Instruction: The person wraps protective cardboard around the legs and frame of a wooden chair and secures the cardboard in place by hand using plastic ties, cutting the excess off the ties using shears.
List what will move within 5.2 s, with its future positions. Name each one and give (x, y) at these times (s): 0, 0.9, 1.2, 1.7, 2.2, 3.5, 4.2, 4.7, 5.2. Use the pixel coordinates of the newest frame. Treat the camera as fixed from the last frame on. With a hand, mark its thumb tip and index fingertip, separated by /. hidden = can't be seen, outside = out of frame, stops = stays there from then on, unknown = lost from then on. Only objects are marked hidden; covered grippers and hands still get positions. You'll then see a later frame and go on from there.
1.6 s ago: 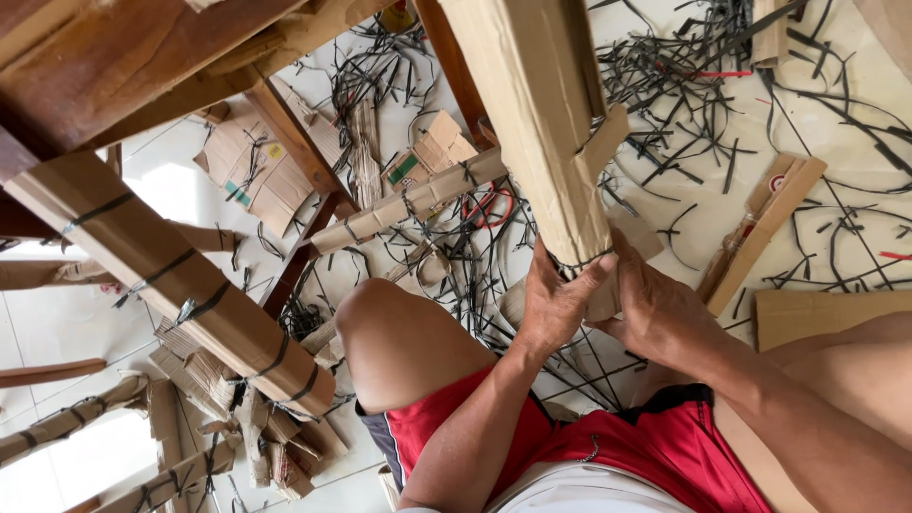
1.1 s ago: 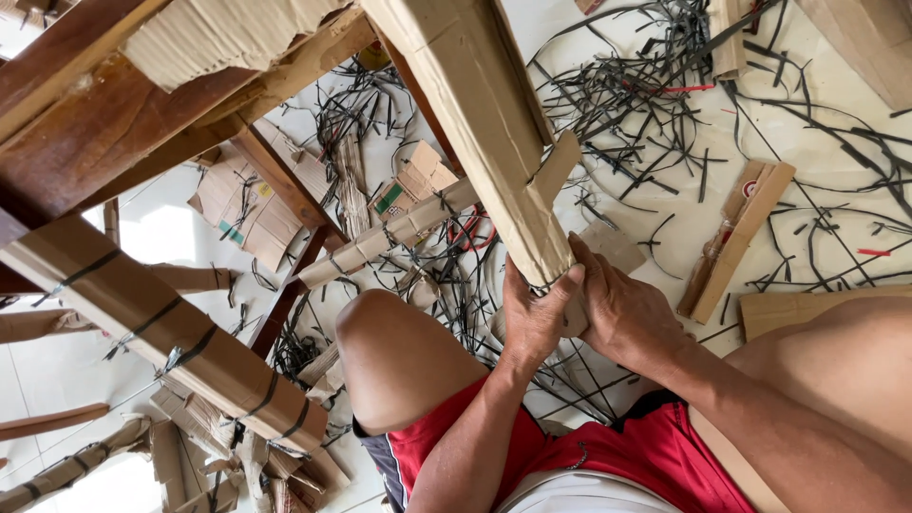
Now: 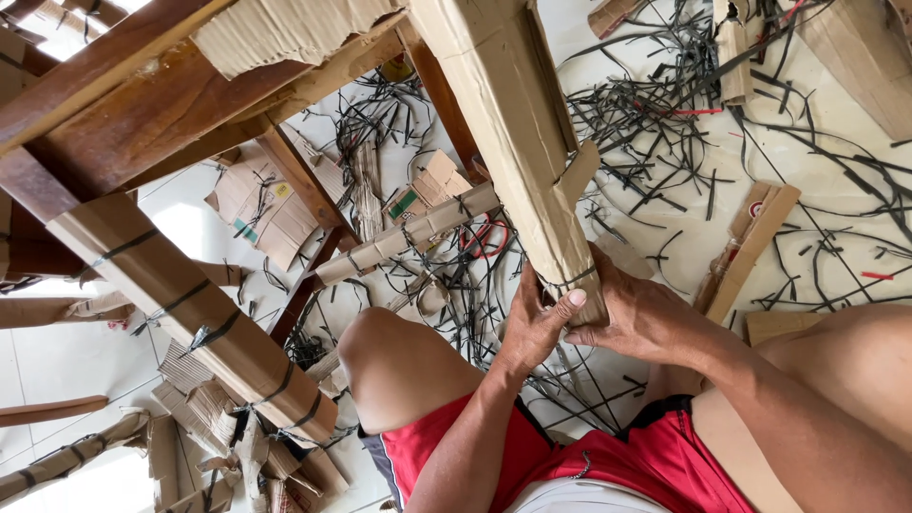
long folded cardboard sleeve: (509, 125) (523, 140) stops
left hand: (589, 284)/(554, 240) (568, 309)/(556, 298) (562, 314)/(549, 285) (566, 312)/(551, 279) (574, 313)/(554, 289) stops
right hand: (562, 338)/(585, 248) (571, 341)/(581, 268) (570, 340)/(587, 273) (569, 336)/(587, 278) (573, 339)/(581, 260) stops

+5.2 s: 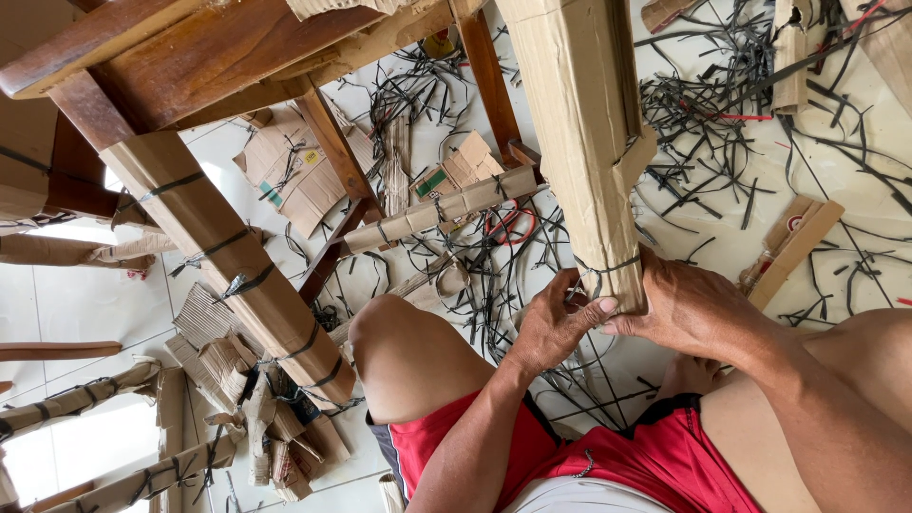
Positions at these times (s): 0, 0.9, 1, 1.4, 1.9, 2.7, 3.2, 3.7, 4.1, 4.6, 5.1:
red-handled shears: (500, 228) (500, 228) (500, 228) (500, 228) (500, 228) (500, 228) (505, 240) (513, 255) (522, 301) (571, 362) (549, 367)
long folded cardboard sleeve: (581, 121) (584, 140) (576, 139) (557, 137) stops
black plastic tie: (600, 272) (600, 266) (594, 263) (578, 258) (576, 267) (557, 247) (559, 245) (565, 250) (576, 256) (578, 268) (575, 266)
left hand: (609, 300)/(594, 280) (569, 283)/(557, 295) (547, 274)/(534, 289) (487, 254)/(489, 270) (480, 268)/(479, 256) (438, 255)/(441, 249) (443, 245)/(447, 241) (445, 244)/(449, 244) (458, 246)/(459, 248) (477, 256)/(478, 256) (525, 285)/(533, 275)
right hand: (603, 327)/(618, 254) (620, 327)/(639, 269) (629, 323)/(656, 290) (636, 358)/(652, 311) (570, 374)/(573, 355) (514, 258)/(509, 251) (533, 262)/(524, 240) (538, 283)/(544, 272) (545, 325)/(531, 280) (567, 381)/(556, 351) (563, 370)/(546, 363)

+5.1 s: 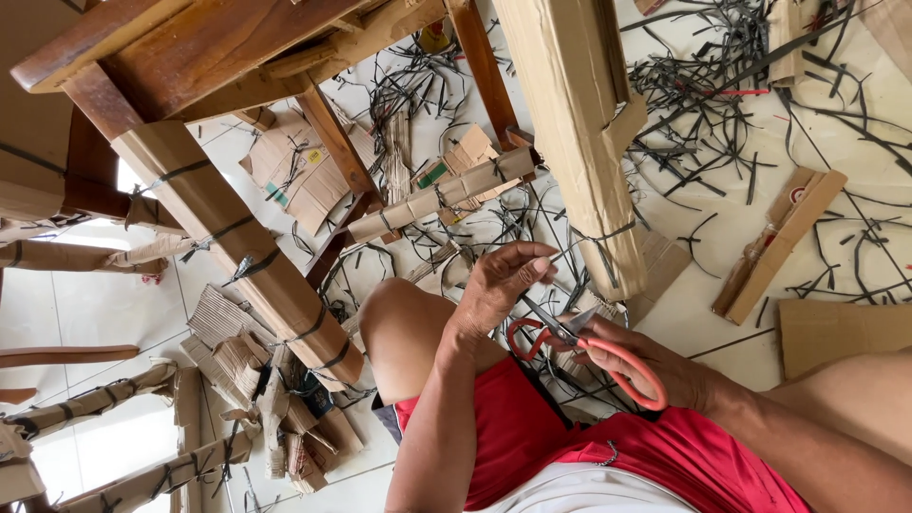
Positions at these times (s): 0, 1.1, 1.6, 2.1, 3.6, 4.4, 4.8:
red-handled shears: (576, 342) (581, 317) (589, 317) (595, 313) (591, 356) (602, 355) (602, 355)
long folded cardboard sleeve: (573, 114) (573, 114) (573, 114) (573, 114) (573, 114) (573, 114) (583, 67)
black plastic tie: (597, 239) (602, 235) (592, 234) (593, 230) (623, 230) stops
black plastic tie: hidden hidden hidden hidden (496, 229) (544, 189) (649, 84)
left hand: (548, 260)/(555, 251) (563, 294)/(562, 293) (512, 255)/(516, 260) (510, 261)/(510, 264) (491, 238)/(502, 230) (546, 194)/(542, 200) (621, 74)/(534, 51)
right hand: (589, 345)/(571, 341) (568, 337)/(555, 287) (585, 333)/(568, 296) (581, 315)/(568, 288) (579, 350)/(585, 341) (582, 251)/(589, 184) (660, 115)/(657, 86)

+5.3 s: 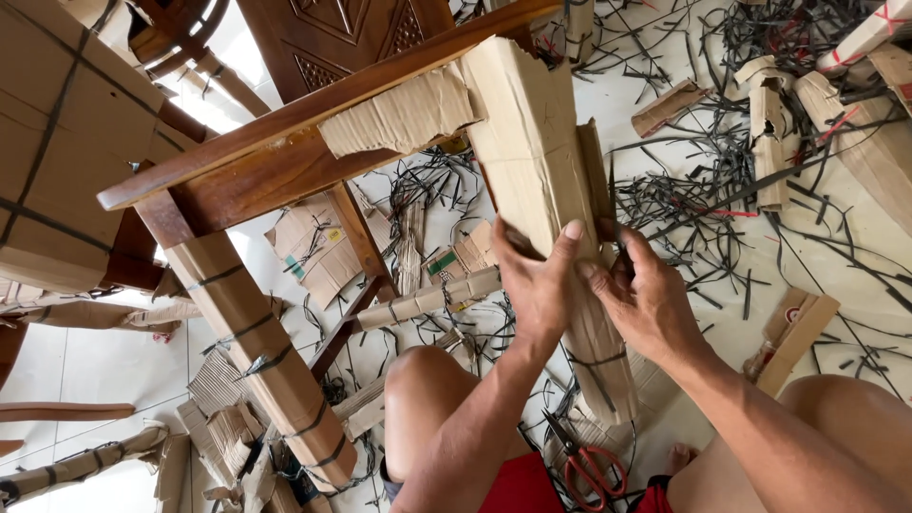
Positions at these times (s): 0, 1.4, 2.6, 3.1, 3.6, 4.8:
black plastic tie: (610, 200) (587, 170) (608, 194) (614, 187) (607, 200) hidden
left hand: (586, 227)/(506, 211) (501, 210)/(520, 215) (574, 218)/(540, 223) (577, 195)/(569, 208) (510, 195)/(541, 194) (544, 223)/(545, 222)
right hand: (576, 266)/(597, 226) (570, 255)/(582, 228) (568, 243)/(576, 249) (570, 241)/(574, 251) (593, 226)/(575, 237) (584, 223)/(571, 233)

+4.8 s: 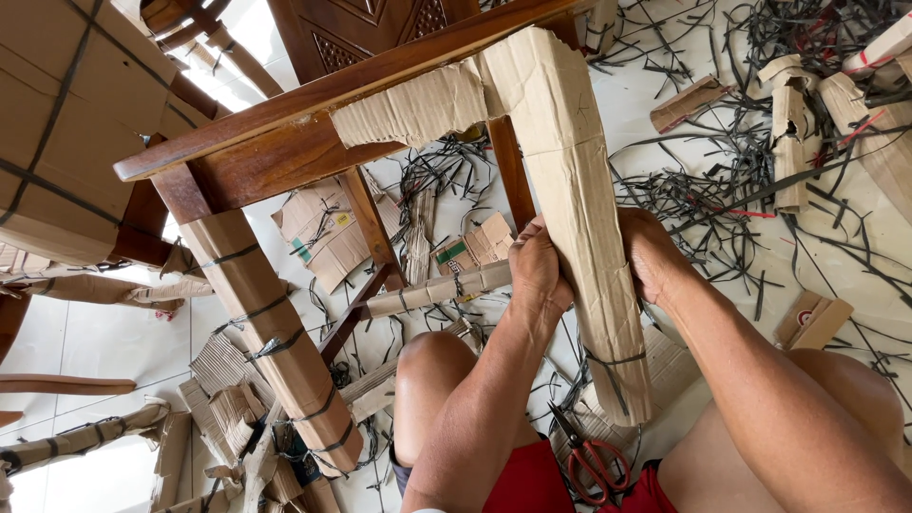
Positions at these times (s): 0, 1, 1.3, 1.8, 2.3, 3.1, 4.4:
long folded cardboard sleeve: (579, 214) (576, 220) (578, 220) (567, 192) (571, 208) (575, 222) (583, 215)
black plastic tie: hidden (619, 212) (611, 228) (555, 208) (581, 213) (576, 218) (570, 209)
left hand: (558, 218)/(559, 216) (543, 209)/(478, 178) (563, 198)/(564, 189) (574, 225)/(572, 200) (561, 218)/(571, 199) (563, 206)/(562, 237) (560, 217)/(558, 219)
right hand: (600, 219)/(585, 229) (631, 214)/(631, 223) (631, 221)/(621, 239) (536, 235)/(542, 242) (551, 284)/(540, 271) (585, 222)/(588, 236) (595, 192)/(594, 206)

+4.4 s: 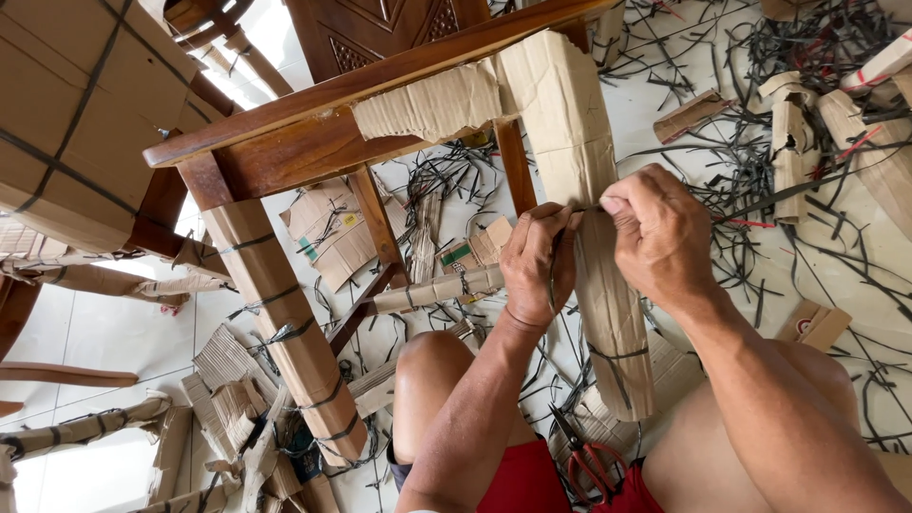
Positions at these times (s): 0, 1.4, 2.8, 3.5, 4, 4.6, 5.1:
black plastic tie: (584, 208) (604, 215) (625, 210) (593, 195) (589, 191) (596, 210) (597, 211)
left hand: (575, 215)/(573, 217) (588, 209)/(591, 226) (622, 217)/(628, 200) (598, 197)/(598, 215) (584, 202)/(577, 200) (581, 219)/(576, 207) (591, 217)/(593, 213)
right hand: (609, 192)/(608, 207) (648, 182)/(638, 202) (641, 196)/(638, 209) (604, 211)/(600, 194) (606, 206)/(597, 200) (616, 221)/(599, 220) (615, 213)/(599, 210)

